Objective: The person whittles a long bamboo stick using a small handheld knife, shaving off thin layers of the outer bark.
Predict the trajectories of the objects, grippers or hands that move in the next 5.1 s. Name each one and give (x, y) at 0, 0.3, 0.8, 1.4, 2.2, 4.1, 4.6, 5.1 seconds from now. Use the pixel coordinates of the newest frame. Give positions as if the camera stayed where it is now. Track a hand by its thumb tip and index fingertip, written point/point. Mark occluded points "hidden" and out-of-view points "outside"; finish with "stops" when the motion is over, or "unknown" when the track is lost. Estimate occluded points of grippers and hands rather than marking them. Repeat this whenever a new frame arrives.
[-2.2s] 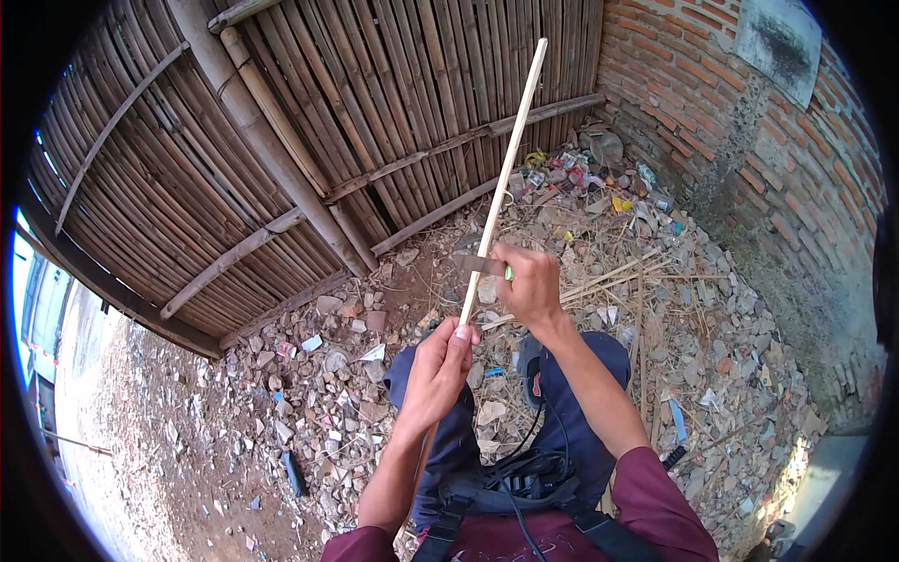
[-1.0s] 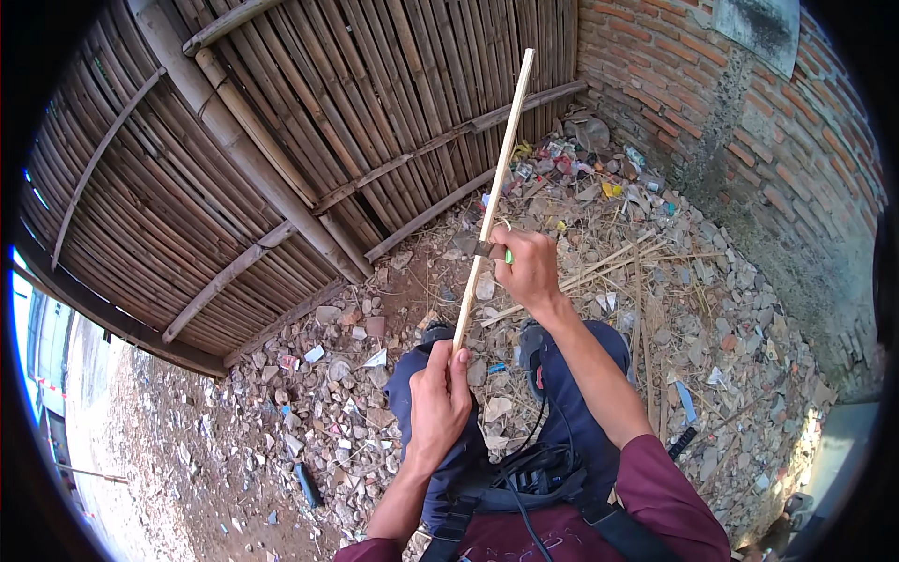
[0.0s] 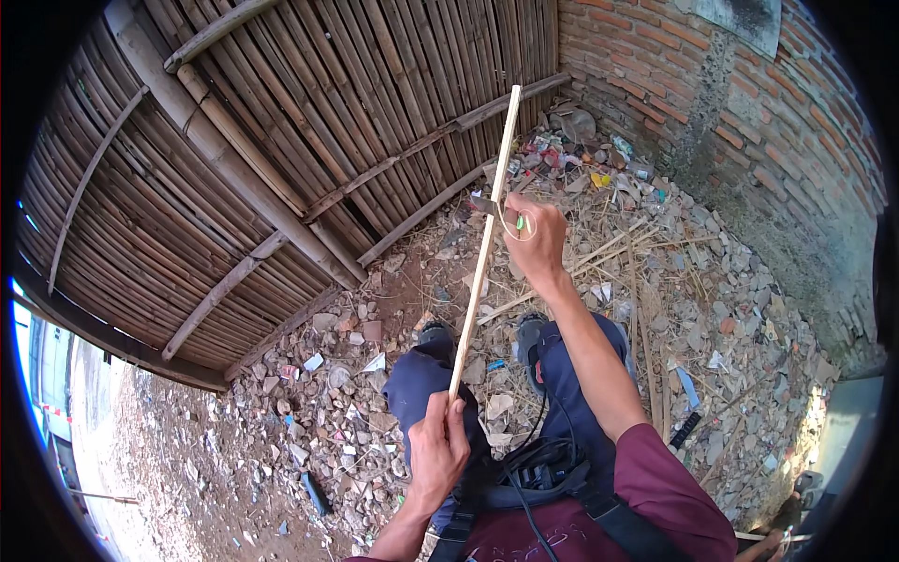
long pale bamboo stick: (479, 296) (480, 314) (462, 326) (471, 318) (411, 326) (488, 267) (486, 267) (476, 282)
small knife with green handle: (503, 214) (524, 194) (510, 192) (519, 168) (605, 276) (482, 312) (484, 310) (491, 260)
right hand: (508, 217)/(506, 219) (534, 196)/(528, 191) (520, 199)/(516, 190) (531, 162)/(528, 165) (601, 282)/(604, 283) (497, 297)/(496, 292) (495, 294)/(497, 291) (505, 247)/(506, 249)

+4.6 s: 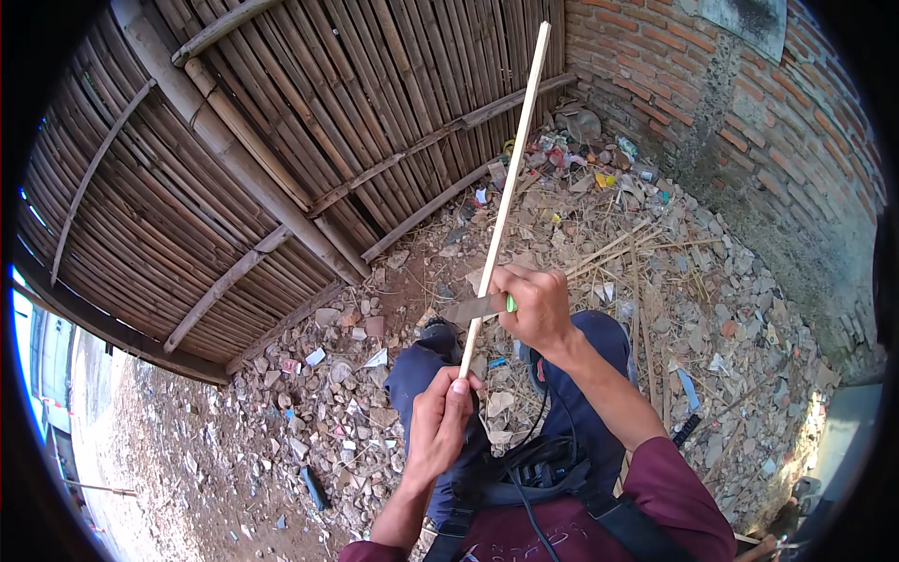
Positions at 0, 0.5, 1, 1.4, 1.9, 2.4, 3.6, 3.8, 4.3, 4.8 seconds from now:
long pale bamboo stick: (490, 261) (479, 276) (477, 280) (487, 281) (489, 306) (487, 311) (445, 286) (463, 271) (480, 275) (486, 278)
small knife with green handle: (487, 305) (495, 255) (510, 203) (510, 234) (546, 155) (538, 167) (560, 238) (505, 290) (467, 329) (509, 262)
left hand: (463, 381)/(479, 388) (459, 389)/(471, 393) (451, 403)/(459, 405) (456, 404)/(464, 408) (452, 432)/(456, 436) (451, 428)/(452, 429) (426, 383)/(448, 396) (441, 375)/(465, 384) (456, 378)/(461, 364) (465, 385)/(461, 366)
right hand: (498, 289)/(501, 286) (509, 242)/(510, 244) (522, 205)/(516, 202) (514, 227)/(513, 231) (554, 160)/(549, 157) (548, 169)/(543, 164) (564, 254)/(558, 261) (527, 293)/(516, 288) (490, 318)/(489, 314) (518, 260)/(522, 253)

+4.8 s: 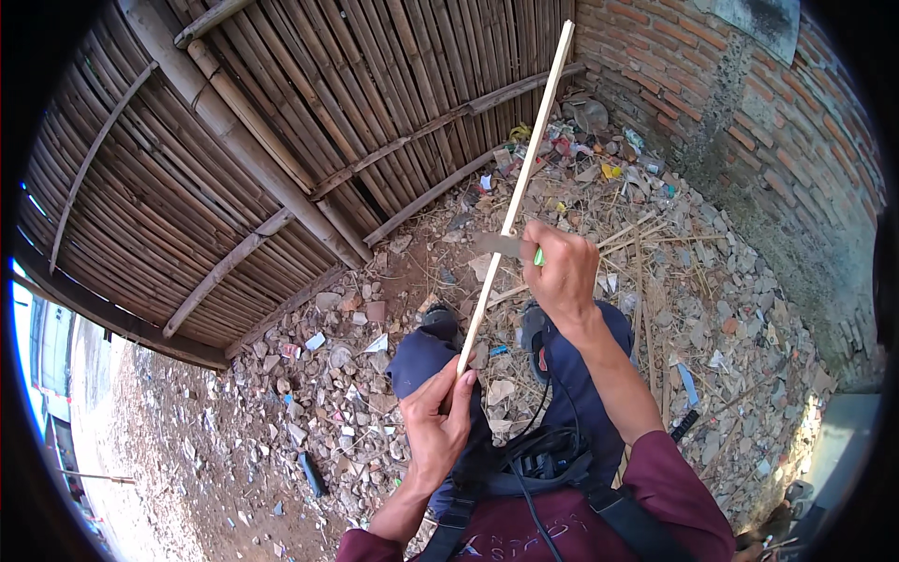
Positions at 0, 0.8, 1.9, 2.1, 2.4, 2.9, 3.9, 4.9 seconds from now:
long pale bamboo stick: (494, 264) (495, 255) (494, 292) (496, 297) (486, 321) (441, 289) (341, 286) (402, 185)
small knife with green handle: (517, 249) (483, 313) (547, 160) (551, 146) (641, 138) (630, 176) (580, 301) (553, 295)
left hand: (470, 374)/(467, 353) (466, 369)/(467, 349) (455, 413)/(453, 397) (458, 418)/(456, 402) (438, 438)/(440, 424) (416, 383)/(428, 376) (391, 301)/(401, 279) (478, 253)/(484, 254)
right hand: (526, 247)/(531, 240) (500, 300)/(504, 291) (564, 160)/(555, 156) (563, 151)/(558, 144) (625, 144)/(627, 152) (637, 305)/(642, 311) (562, 311)/(548, 296) (533, 294)/(514, 282)

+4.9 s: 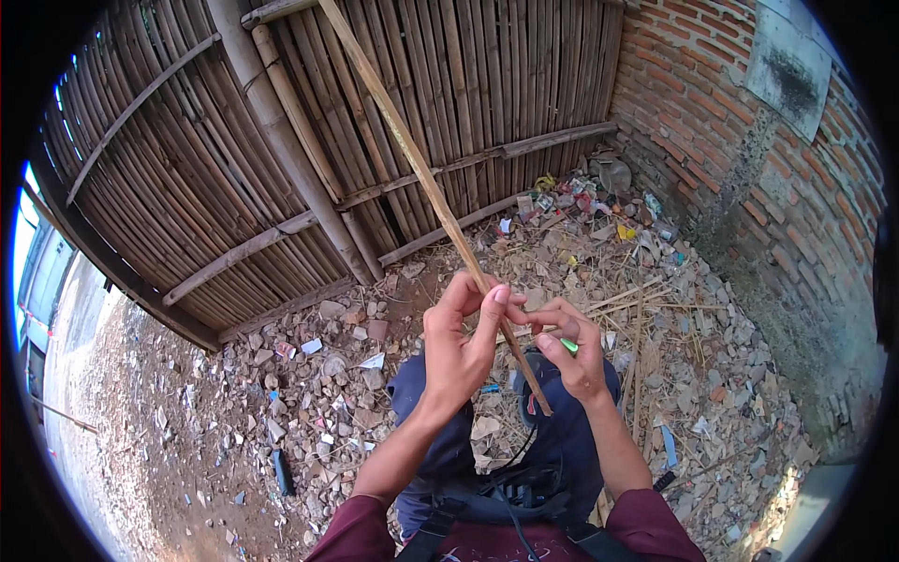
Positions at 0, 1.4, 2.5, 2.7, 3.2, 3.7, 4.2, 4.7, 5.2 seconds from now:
long pale bamboo stick: (447, 218) (562, 244) (566, 259) (552, 253) (541, 250) (562, 281) (540, 249) (532, 240) (511, 260)
small knife with green handle: (559, 340) (542, 304) (586, 251) (583, 268) (517, 328) (619, 216) (502, 339) (509, 308) (617, 233)
left hand: (504, 291)/(507, 293) (521, 349)/(516, 348) (510, 377)/(507, 385) (503, 371)/(507, 387) (504, 366)/(506, 385) (503, 400)/(502, 417) (496, 371)/(495, 383) (487, 368)/(483, 373) (475, 383)/(480, 396)
right hand: (541, 336)/(526, 323) (558, 281)/(564, 284) (582, 257)/(585, 253) (585, 270)/(583, 260) (530, 311)/(537, 310) (611, 228)/(611, 225) (513, 327)/(522, 323) (517, 297)/(525, 294) (606, 231)/(603, 235)

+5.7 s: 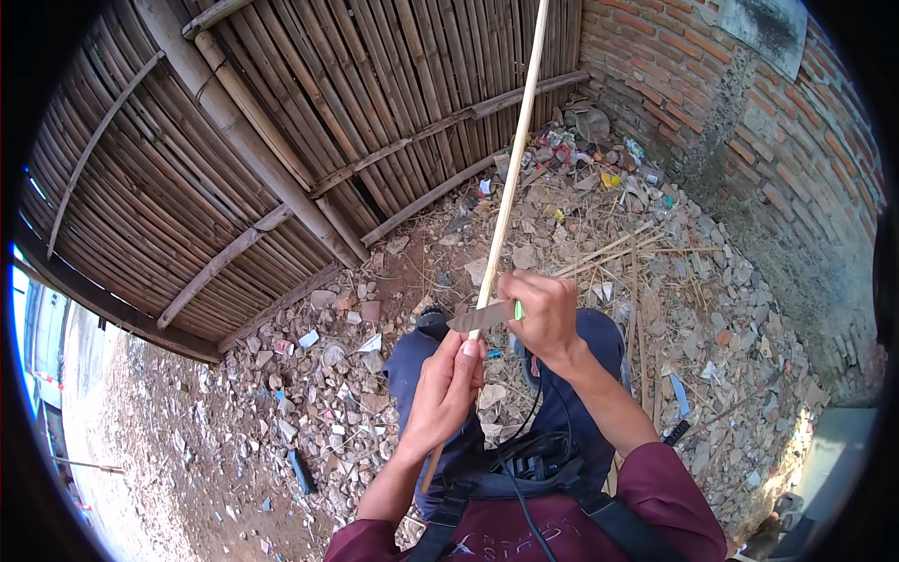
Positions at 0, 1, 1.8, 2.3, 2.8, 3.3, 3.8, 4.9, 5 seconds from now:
long pale bamboo stick: (504, 214) (494, 203) (514, 205) (511, 195) (528, 197) (523, 237) (474, 206) (548, 231) (544, 235)
small knife with green handle: (493, 315) (519, 276) (515, 252) (499, 265) (493, 273) (578, 164) (537, 250) (558, 226) (563, 222)
left hand: (471, 342)/(484, 359) (461, 349)/(465, 353) (474, 360)/(468, 352) (470, 356)/(465, 348) (475, 361)/(471, 350) (469, 383)/(465, 376) (443, 357)/(445, 347) (487, 382)/(486, 369) (483, 383)/(483, 370)
right hand: (508, 298)/(512, 298) (528, 263)/(529, 261) (526, 244)/(536, 244) (510, 254)/(517, 252) (508, 259)/(515, 256) (582, 172)/(580, 168) (540, 251)/(538, 249) (557, 225)/(559, 225) (568, 217)/(568, 217)

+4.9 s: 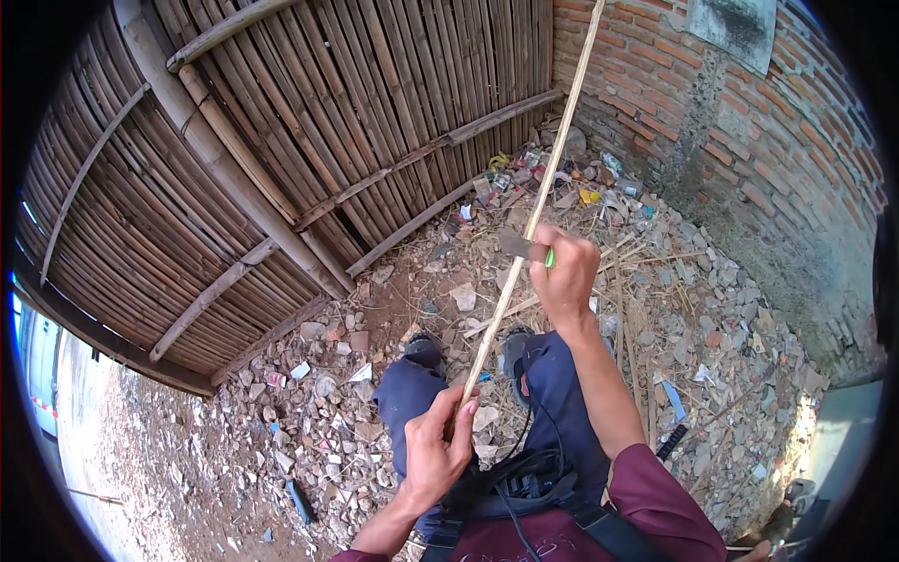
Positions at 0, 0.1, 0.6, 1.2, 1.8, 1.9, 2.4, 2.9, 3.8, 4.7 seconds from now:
long pale bamboo stick: (521, 256) (518, 259) (518, 256) (513, 266) (486, 339) (458, 327) (474, 265) (507, 252) (529, 291) (517, 286)
small knife with green handle: (531, 250) (536, 245) (505, 302) (538, 216) (614, 171) (610, 198) (516, 285) (480, 335) (592, 189) (545, 225)
left hand: (471, 405)/(470, 391) (468, 405)/(468, 393) (469, 400)/(469, 389) (454, 422)/(455, 408) (417, 475)/(415, 472) (413, 463)/(411, 462) (437, 390)/(436, 393) (460, 384)/(469, 383) (456, 433)/(467, 439) (460, 431)/(476, 438)
right hand: (530, 249)/(532, 249) (540, 240)/(540, 240) (510, 286)/(515, 288) (546, 206)/(540, 200) (610, 175)/(610, 181) (610, 194)/(606, 202) (523, 281)/(517, 283) (490, 323)/(490, 318) (581, 198)/(580, 195) (540, 228)/(540, 231)

